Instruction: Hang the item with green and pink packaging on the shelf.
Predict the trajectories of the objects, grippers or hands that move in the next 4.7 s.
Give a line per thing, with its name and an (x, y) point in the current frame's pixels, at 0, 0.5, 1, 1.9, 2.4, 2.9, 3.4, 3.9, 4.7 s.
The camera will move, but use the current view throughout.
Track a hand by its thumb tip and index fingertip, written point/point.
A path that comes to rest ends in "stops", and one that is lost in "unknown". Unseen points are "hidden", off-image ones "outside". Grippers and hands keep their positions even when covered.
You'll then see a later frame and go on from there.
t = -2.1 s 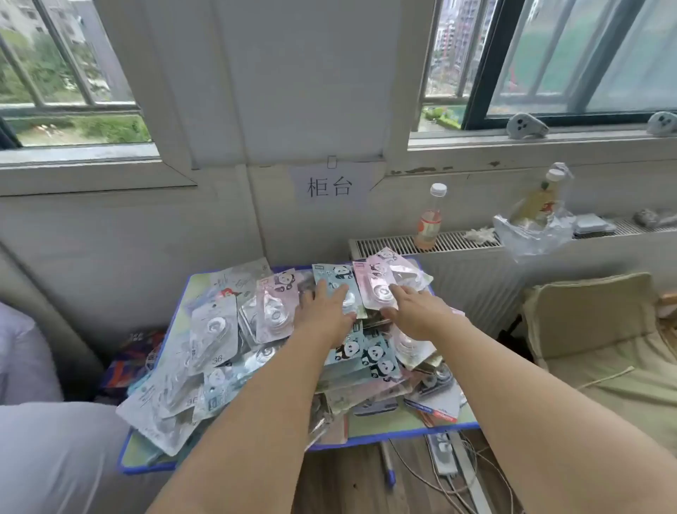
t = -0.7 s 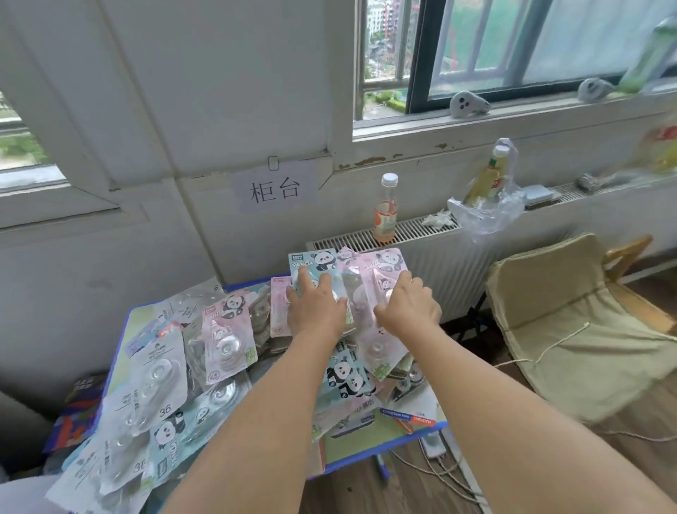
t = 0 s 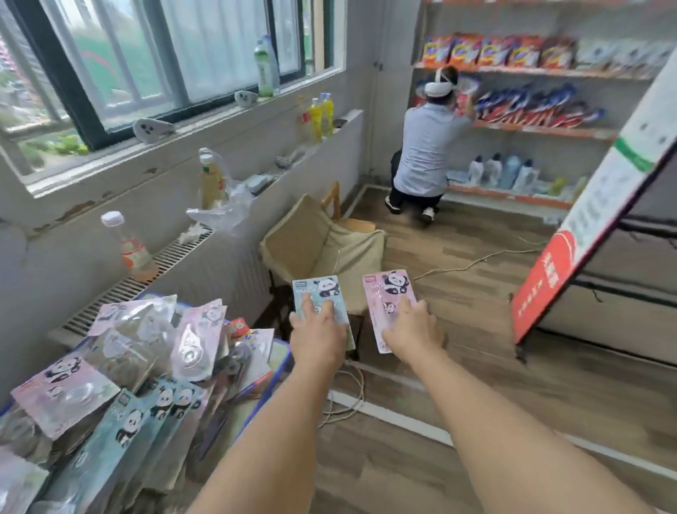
green panda correction tape pack: (323, 314) (650, 377) outside outside outside outside outside outside outside
pink panda correction tape pack: (391, 309) outside outside outside outside outside outside outside outside
left hand: (343, 318)/(329, 302) (645, 387)/(618, 358) outside outside outside outside outside outside outside
right hand: (389, 322)/(399, 302) outside outside outside outside outside outside outside outside

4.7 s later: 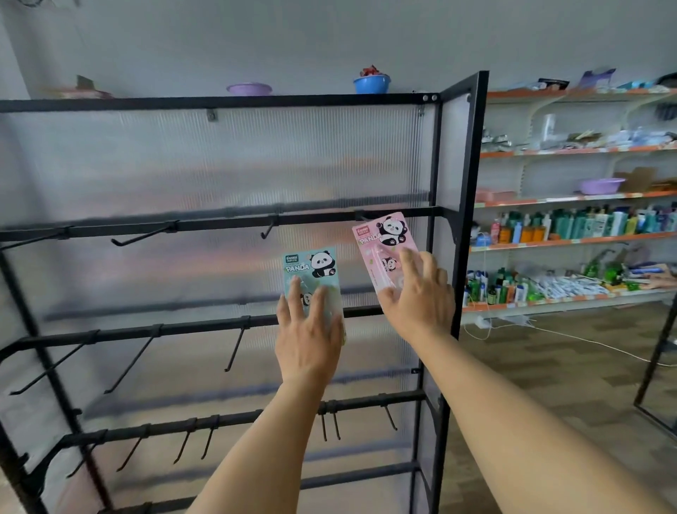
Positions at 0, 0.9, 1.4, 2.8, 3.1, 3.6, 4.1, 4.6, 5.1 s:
green panda correction tape pack: (313, 295) (288, 272) (267, 268) (270, 260) stops
pink panda correction tape pack: (389, 260) (366, 252) stops
left hand: (339, 309)/(323, 283) (311, 301)/(296, 275) (288, 293)/(266, 264) (229, 404)/(199, 375) outside unknown
right hand: (388, 287)/(401, 249) (300, 270)/(306, 234) (294, 266)/(285, 236) (244, 388)/(240, 344) outside/(108, 482) unknown

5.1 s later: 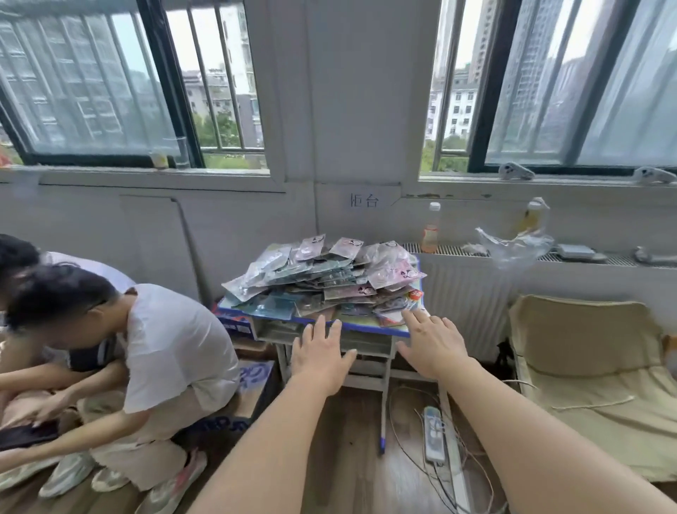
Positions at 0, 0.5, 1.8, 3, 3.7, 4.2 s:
pink panda correction tape pack: (309, 248) (309, 248) (310, 242) (431, 275) outside hidden
pink panda correction tape pack: (346, 249) (346, 249) (347, 246) (483, 318) outside hidden
left hand: (354, 343)/(336, 314) (320, 275)/(309, 259) (310, 249)/(310, 238) (431, 287)/(439, 267) outside unknown
right hand: (393, 337)/(402, 309) (355, 266)/(363, 252) (336, 249)/(354, 241) (466, 315)/(493, 309) outside unknown

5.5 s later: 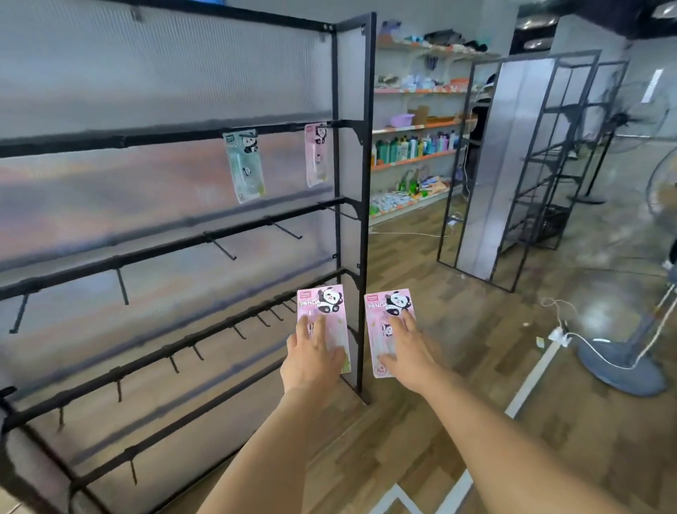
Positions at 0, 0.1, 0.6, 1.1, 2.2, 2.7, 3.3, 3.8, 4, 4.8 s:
pink panda correction tape pack: (324, 329) (338, 309) (344, 233) (312, 185) (318, 158) (343, 152) (339, 151) (332, 155) (326, 152) (300, 153)
pink panda correction tape pack: (391, 332) (398, 311) (392, 226) (351, 157) (336, 151) hidden hidden hidden hidden hidden
left hand: (336, 341)/(322, 311) (350, 318)/(335, 290) (357, 241)/(340, 217) (329, 195)/(312, 172) (337, 170)/(316, 147) (358, 165)/(343, 138) (358, 161)/(340, 145) (355, 174)/(336, 151) (345, 167)/(327, 140) (315, 168)/(301, 144)
right hand: (380, 350)/(388, 309) (391, 329)/(393, 292) (390, 237)/(390, 210) (353, 172)/(354, 140) (342, 153)/(343, 134) (351, 145)/(350, 127) (347, 148)/(347, 132) (344, 149)/(342, 136) (336, 152)/(332, 135) (308, 161)/(306, 141)

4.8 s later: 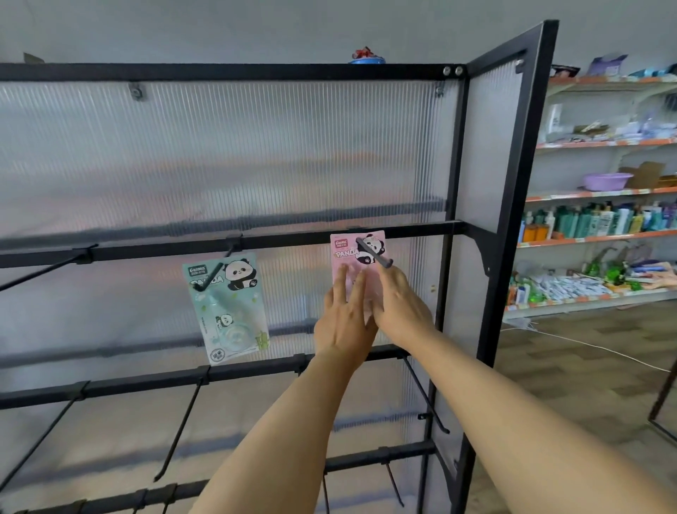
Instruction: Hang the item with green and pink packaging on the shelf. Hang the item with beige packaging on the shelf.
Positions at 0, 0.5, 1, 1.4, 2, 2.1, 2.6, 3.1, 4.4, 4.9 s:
left hand: (378, 307)/(361, 262) (339, 413)/(311, 364) outside unknown
right hand: (367, 294)/(374, 256) (352, 391)/(354, 332) outside unknown

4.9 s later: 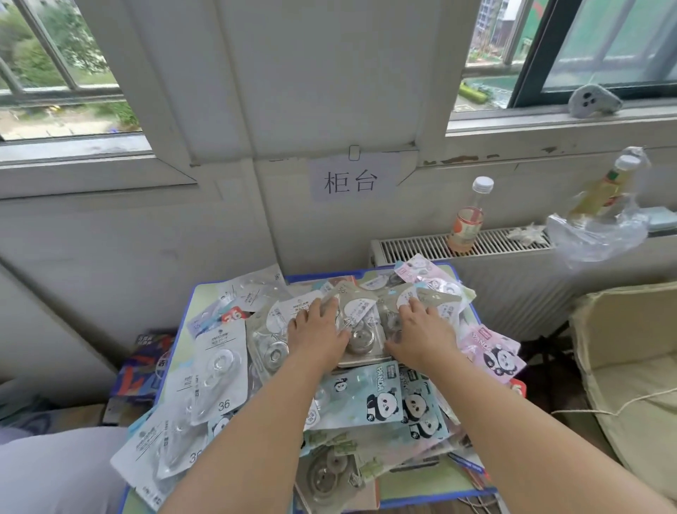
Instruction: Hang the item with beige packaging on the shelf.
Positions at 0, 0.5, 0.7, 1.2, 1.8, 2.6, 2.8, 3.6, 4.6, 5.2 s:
beige correction tape pack: (360, 329) (363, 325) (359, 320) (371, 304) (493, 334) outside hidden hidden hidden hidden
beige correction tape pack: (421, 318) (423, 316) (427, 315) (457, 314) (606, 393) hidden hidden hidden hidden hidden
left hand: (345, 324)/(332, 293) (348, 321)/(331, 290) (349, 319)/(330, 285) (384, 313)/(353, 268) (510, 357)/(488, 298) unknown
right hand: (386, 336)/(400, 307) (401, 330)/(413, 303) (406, 330)/(417, 302) (447, 335)/(462, 307) (584, 409)/(627, 385) unknown

